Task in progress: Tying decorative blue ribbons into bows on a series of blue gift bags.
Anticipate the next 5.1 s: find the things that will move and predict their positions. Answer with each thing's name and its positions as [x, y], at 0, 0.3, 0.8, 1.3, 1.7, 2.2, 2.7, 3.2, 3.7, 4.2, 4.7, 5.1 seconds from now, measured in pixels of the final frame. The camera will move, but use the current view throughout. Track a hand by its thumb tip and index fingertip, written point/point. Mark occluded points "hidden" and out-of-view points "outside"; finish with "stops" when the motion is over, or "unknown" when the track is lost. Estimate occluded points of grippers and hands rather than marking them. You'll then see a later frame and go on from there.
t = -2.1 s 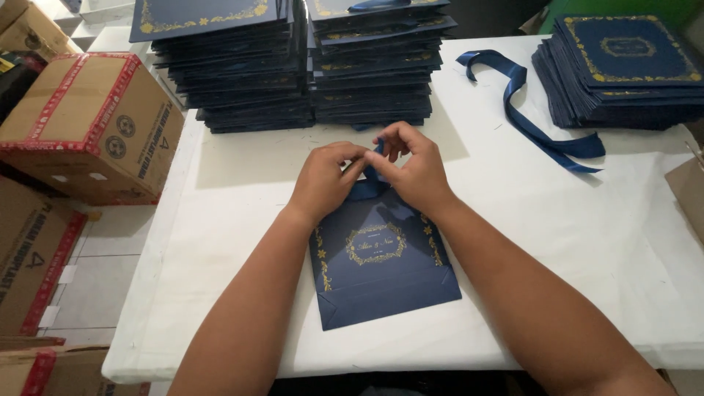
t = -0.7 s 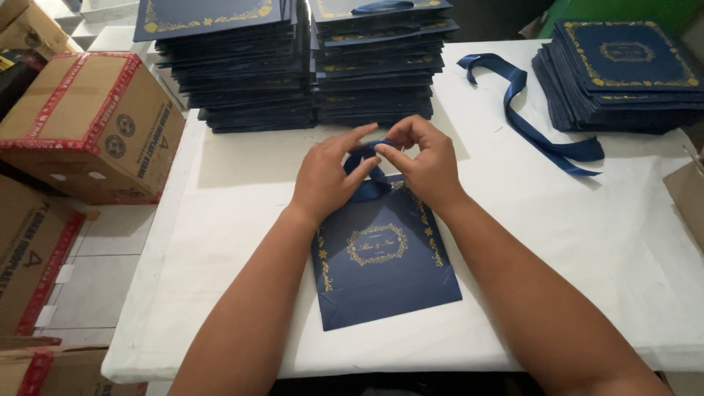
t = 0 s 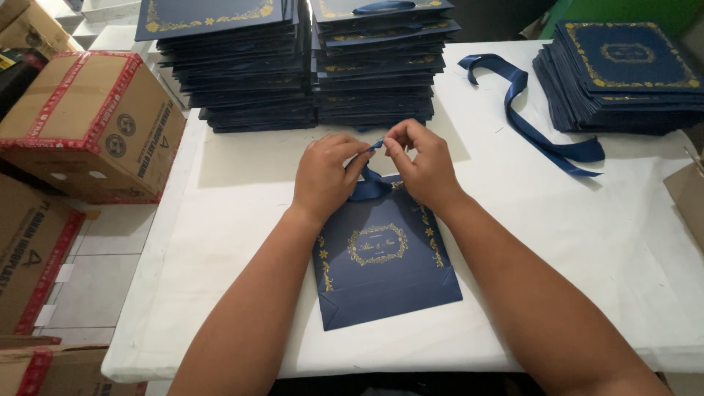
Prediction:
navy gift bag with gold print: [382, 254] [382, 254] [382, 254] [461, 301] [443, 298] [453, 286] [452, 279] [474, 291] outside outside [366, 37] [375, 21]
blue satin ribbon: [370, 178] [371, 177] [376, 167] [511, 232] [425, 281] [421, 315] [423, 318] [469, 301] outside [384, 9] hidden hidden
left hand: [369, 151]/[371, 148] [369, 154]/[374, 151] [368, 154]/[355, 143] [401, 314]/[378, 313] [384, 372]/[382, 379] [375, 380]/[394, 378] [375, 370]/[380, 367] [411, 301]/[423, 299] [385, 194]/[379, 151] [381, 200]/[383, 164] [379, 208]/[382, 172] [379, 211]/[383, 177]
right hand: [386, 139]/[385, 143] [389, 137]/[389, 142] [412, 119]/[405, 123] [646, 117]/[645, 115] [439, 262]/[440, 260] [458, 365]/[438, 331] [436, 341]/[491, 338] [526, 312]/[503, 260] outside outside [323, 57]/[347, 22] [327, 29]/outside

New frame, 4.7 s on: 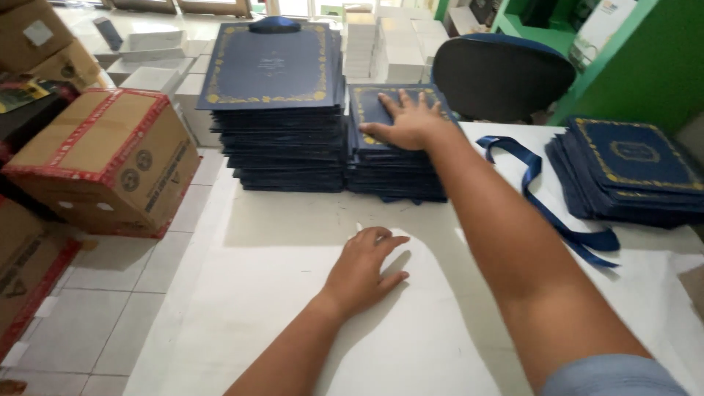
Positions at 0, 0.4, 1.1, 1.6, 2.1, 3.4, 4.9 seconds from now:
navy gift bag with gold print: [400, 114] [413, 104] [424, 101] stops
navy gift bag with gold print: [635, 153] [635, 153] [637, 170] [475, 290] [437, 313] [415, 319] [415, 319]
blue satin ribbon: [527, 189] [527, 189] [527, 189] [527, 189] [542, 197] [476, 248] [518, 255]
left hand: [402, 274]/[407, 239] [401, 276]/[406, 242] [401, 274]/[408, 241] [420, 261]/[420, 217] [417, 341]/[419, 290] [403, 262]/[400, 261] [424, 258]/[415, 225]
right hand: [359, 128]/[381, 98] [368, 107]/[396, 73] [579, 223]/[622, 168] [470, 342]/[462, 327] [538, 205]/[544, 209] [526, 229]/[527, 233] [426, 256]/[421, 249]

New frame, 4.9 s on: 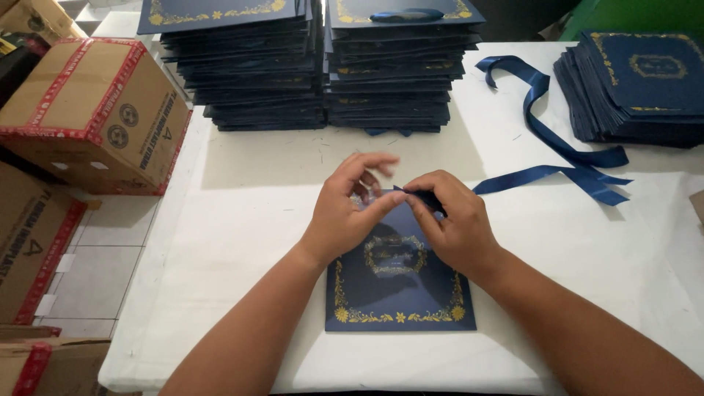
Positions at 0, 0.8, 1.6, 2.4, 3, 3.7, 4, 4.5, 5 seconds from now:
navy gift bag with gold print: [397, 257] [397, 257] [397, 257] [397, 257] [397, 257] [397, 257] [397, 257] [391, 286] [399, 301]
blue satin ribbon: [506, 181] [513, 191] [518, 189] [519, 192] [520, 191] [520, 192] [522, 190] [516, 192] [509, 196]
left hand: [406, 194]/[396, 159] [404, 193]/[409, 184] [399, 197]/[404, 190] [394, 207]/[404, 204] [398, 201]/[402, 197] [401, 199]/[404, 187] [413, 205]/[406, 164] [396, 246]/[396, 200] [374, 223]/[405, 215]
right hand: [410, 193]/[405, 186] [408, 198]/[406, 199] [411, 197]/[406, 197] [406, 195]/[398, 206] [407, 204]/[404, 203] [412, 196]/[406, 198] [418, 190]/[414, 191] [407, 216]/[414, 217] [401, 225]/[409, 229]

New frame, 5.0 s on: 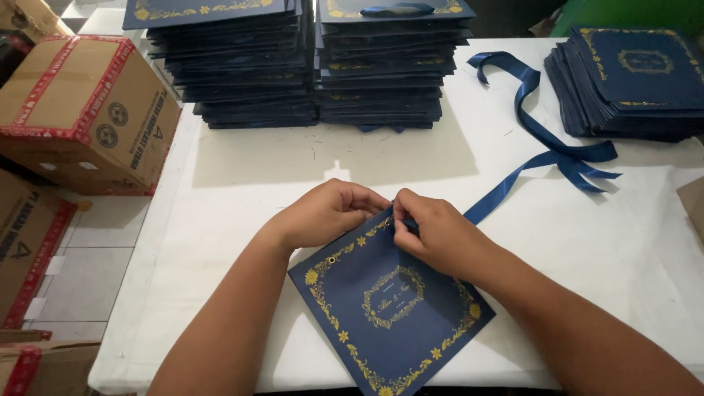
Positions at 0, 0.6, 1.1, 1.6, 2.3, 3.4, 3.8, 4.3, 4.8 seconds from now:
navy gift bag with gold print: [393, 297] [396, 300] [402, 301] [398, 304] [398, 297] [418, 294] stops
blue satin ribbon: [502, 190] [500, 192] [500, 195] [484, 197] [325, 163] [377, 172] [414, 189] [414, 204] [393, 192]
left hand: [368, 220]/[398, 211] [376, 226]/[392, 207] [367, 221]/[389, 180] [344, 170]/[345, 140] [304, 132]/[329, 140] [372, 166]/[371, 167] [398, 187]/[396, 183] [409, 200]/[408, 195] [392, 175]/[392, 190]
right hand: [394, 222]/[402, 225] [388, 226]/[394, 227] [383, 233]/[395, 206] [405, 230]/[399, 205] [393, 209]/[387, 203] [405, 182]/[401, 191] [444, 159]/[445, 128] [396, 200]/[397, 162] [397, 196]/[397, 189]

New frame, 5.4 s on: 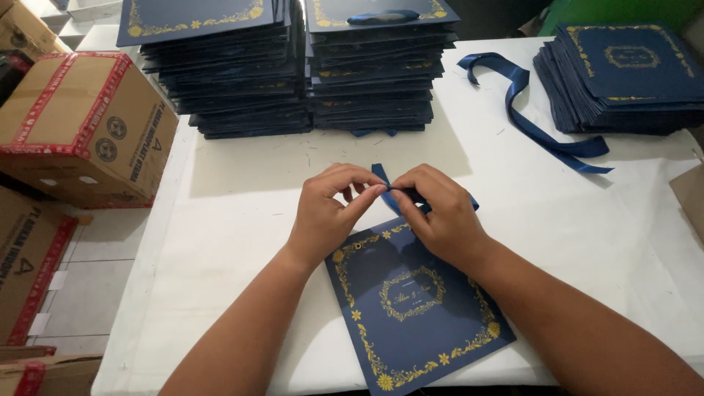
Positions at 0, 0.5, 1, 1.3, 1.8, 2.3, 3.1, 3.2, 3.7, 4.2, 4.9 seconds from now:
blue satin ribbon: [391, 194] [392, 195] [391, 193] [392, 195] [392, 196] [395, 199] [391, 195] [391, 195] [393, 195] [391, 195] [453, 218]
left hand: [384, 186]/[385, 181] [388, 193]/[388, 177] [381, 193]/[385, 184] [383, 194]/[389, 185] [388, 201]/[391, 175] [381, 197]/[388, 189] [376, 192]/[382, 169] [378, 189]/[383, 173] [386, 191]/[389, 188] [384, 190]/[388, 187] [350, 251]/[349, 243]
right hand: [394, 189]/[390, 187] [394, 190]/[390, 188] [391, 197]/[391, 193] [394, 195]/[391, 193] [398, 192]/[395, 191] [396, 194]/[389, 192] [394, 189]/[390, 189] [394, 188]/[392, 189] [391, 191]/[391, 190] [394, 187]/[390, 191] [373, 238]/[375, 239]

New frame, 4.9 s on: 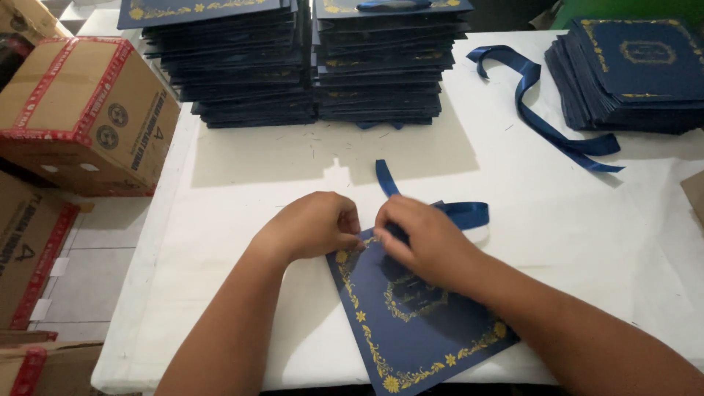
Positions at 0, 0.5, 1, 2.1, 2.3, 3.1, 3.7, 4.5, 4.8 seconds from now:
navy gift bag with gold print: [418, 295] [420, 293] [420, 290] [416, 302] [416, 302] [395, 299] stops
blue satin ribbon: [460, 215] [463, 213] [467, 214] [409, 261] [409, 263] [390, 244] [388, 234] stops
left hand: [354, 245]/[353, 238] [369, 231]/[365, 233] [357, 223]/[364, 230] [345, 189]/[326, 205] [356, 220]/[326, 227] [384, 213]/[375, 191] [374, 231]/[373, 229] [348, 202]/[340, 205] [351, 196]/[349, 193]
right hand: [378, 233]/[380, 234] [373, 237]/[379, 241] [374, 240]/[374, 240] [434, 155]/[437, 162] [405, 215]/[425, 214] [405, 221]/[420, 213] [405, 225]/[393, 215] [406, 201]/[413, 204] [403, 195]/[413, 197]

